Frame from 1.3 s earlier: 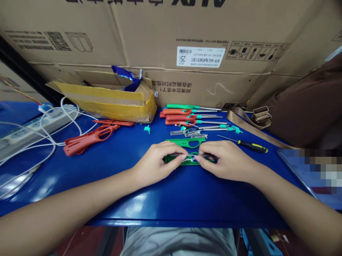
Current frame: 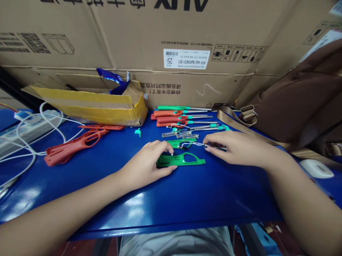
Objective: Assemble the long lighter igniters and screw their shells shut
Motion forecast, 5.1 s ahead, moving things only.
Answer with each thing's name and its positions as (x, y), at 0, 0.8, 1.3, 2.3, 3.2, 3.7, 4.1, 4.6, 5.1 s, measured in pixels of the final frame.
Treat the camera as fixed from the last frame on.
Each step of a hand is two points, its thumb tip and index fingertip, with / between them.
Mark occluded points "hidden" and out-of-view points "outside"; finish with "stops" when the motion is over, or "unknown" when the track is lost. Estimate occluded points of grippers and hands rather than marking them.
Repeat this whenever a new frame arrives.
green lighter shell half: (179, 161) (175, 158) (174, 157) (177, 161) (177, 167) (175, 167) stops
metal igniter tube with wires: (213, 146) (204, 158) (202, 155) (201, 162) (202, 167) (197, 167) stops
left hand: (174, 166)/(172, 156) (169, 163)/(171, 153) (170, 163)/(174, 149) (172, 165)/(176, 156) (172, 173)/(177, 162) (172, 173)/(176, 163) (172, 173)/(175, 163) (172, 173)/(174, 163) (172, 173)/(173, 162)
right hand: (207, 149)/(209, 151) (204, 161)/(204, 161) (202, 157)/(202, 157) (194, 162)/(197, 163) (195, 168)/(200, 168) (192, 168)/(190, 166) (190, 170)/(188, 169) (194, 174)/(192, 178) (195, 171)/(193, 173)

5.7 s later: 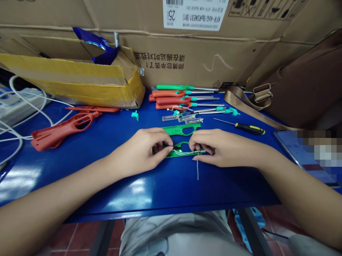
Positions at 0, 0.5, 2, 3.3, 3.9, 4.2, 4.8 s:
metal igniter tube with wires: (200, 151) (193, 149) (191, 153) (193, 154) stops
left hand: (172, 149)/(174, 149) (176, 148)/(177, 149) (175, 159)/(179, 140) (176, 160)/(179, 144) stops
right hand: (195, 158)/(194, 154) (183, 150)/(180, 148) (188, 150)/(177, 149) (190, 151)/(178, 150) (192, 151)/(178, 150) (192, 150)/(177, 150) (190, 148)/(177, 151)

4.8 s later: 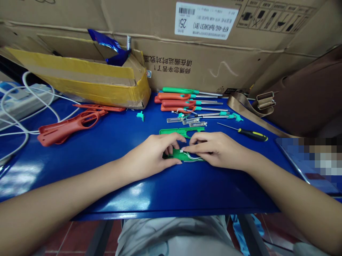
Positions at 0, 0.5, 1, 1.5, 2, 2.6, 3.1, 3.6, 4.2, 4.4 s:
metal igniter tube with wires: (200, 158) (199, 158) (199, 158) (198, 159) (198, 160) (207, 158) (207, 159) (215, 158) stops
left hand: (180, 161)/(186, 146) (180, 161)/(185, 145) (180, 162)/(185, 145) (180, 162)/(186, 145) (181, 163)/(186, 146) (181, 162)/(186, 146) (181, 162)/(185, 146) (183, 162)/(188, 143) (153, 121)/(154, 114) (144, 120)/(145, 112)
right hand: (195, 151)/(181, 153) (195, 152)/(183, 152) (195, 154)/(184, 152) (194, 155)/(183, 154) (195, 156)/(184, 156) (198, 160)/(184, 156) (193, 163)/(179, 156) (204, 126)/(192, 118) (189, 120)/(182, 114) (189, 116)/(179, 114)

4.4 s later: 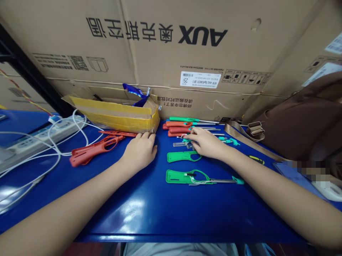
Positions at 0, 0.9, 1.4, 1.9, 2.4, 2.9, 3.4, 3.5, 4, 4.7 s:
green lighter shell half: (184, 156) (191, 162) (193, 162) (191, 156) (192, 156) (189, 157) stops
teal plastic trigger: (236, 142) (236, 142) (236, 142) (236, 142) (236, 141) (220, 147) (197, 167) (196, 169) (196, 169) (196, 175)
teal plastic trigger: (185, 140) (215, 143) (215, 156) (216, 152) (211, 155) stops
left hand: (156, 144)/(156, 138) (177, 162)/(183, 159) (181, 164)/(186, 163) (180, 159)/(184, 158) (181, 160)/(184, 156) (189, 171)/(193, 166) (195, 177)/(192, 176) (196, 176)/(193, 177) (188, 172)/(190, 170) (186, 176)/(189, 175)
right hand: (193, 141)/(184, 139) (211, 145)/(207, 143) (212, 159)/(210, 159) (214, 153)/(210, 149) (234, 142)/(233, 139) (219, 144)/(215, 140) (200, 164)/(197, 161) (199, 167)/(196, 163) (204, 174)/(202, 176) (206, 178)/(206, 185)

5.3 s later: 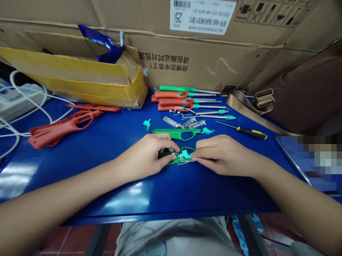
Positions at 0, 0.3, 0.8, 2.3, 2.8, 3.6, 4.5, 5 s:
green lighter shell half: (176, 159) (175, 159) (177, 159) (177, 159) (179, 156) (181, 154) (182, 155) (185, 155)
metal igniter tube with wires: hidden hidden hidden (208, 157) (198, 156) (200, 156) (202, 156) (208, 155)
left hand: (175, 155)/(181, 154) (173, 155)/(180, 153) (174, 156)/(181, 155) (175, 157)/(182, 152) (177, 157)/(187, 149) (177, 159)/(185, 157) (179, 161)/(185, 160) (180, 161)/(184, 159)
right hand: (196, 158)/(194, 162) (196, 158)/(194, 162) (197, 158)/(198, 165) (194, 158)/(193, 163) (191, 154)/(195, 156) (195, 148)/(198, 147) (197, 155)/(192, 156) (214, 155)/(213, 156)

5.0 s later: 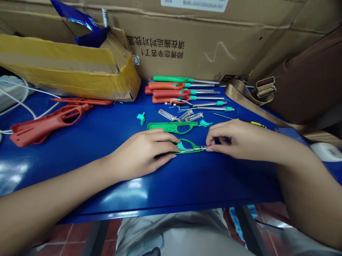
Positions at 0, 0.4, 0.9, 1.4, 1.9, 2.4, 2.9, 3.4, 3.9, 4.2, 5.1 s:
green lighter shell half: (179, 149) (178, 148) (178, 148) (179, 148) (176, 155) (173, 157) (171, 156) stops
metal igniter tube with wires: (205, 148) (204, 144) (203, 146) (204, 147) (205, 155) (199, 153) (200, 156) (201, 154) stops
teal plastic trigger: (181, 146) (180, 145) (181, 145) (182, 145) (184, 152) (182, 152) (182, 153) stops
left hand: (175, 155)/(180, 154) (175, 154)/(180, 152) (176, 154)/(180, 154) (176, 155)/(181, 153) (177, 160)/(182, 159) (179, 161)/(182, 159) (179, 158)/(180, 161) (179, 159)/(179, 161) (179, 158)/(181, 155) (179, 157)/(180, 152) (182, 158)/(181, 154)
right hand: (211, 148)/(210, 149) (208, 144)/(208, 147) (206, 145)/(208, 148) (199, 148)/(207, 149) (201, 156)/(210, 156) (194, 158)/(191, 160) (198, 161)/(196, 161) (192, 159)/(197, 159) (191, 158)/(196, 157) stops

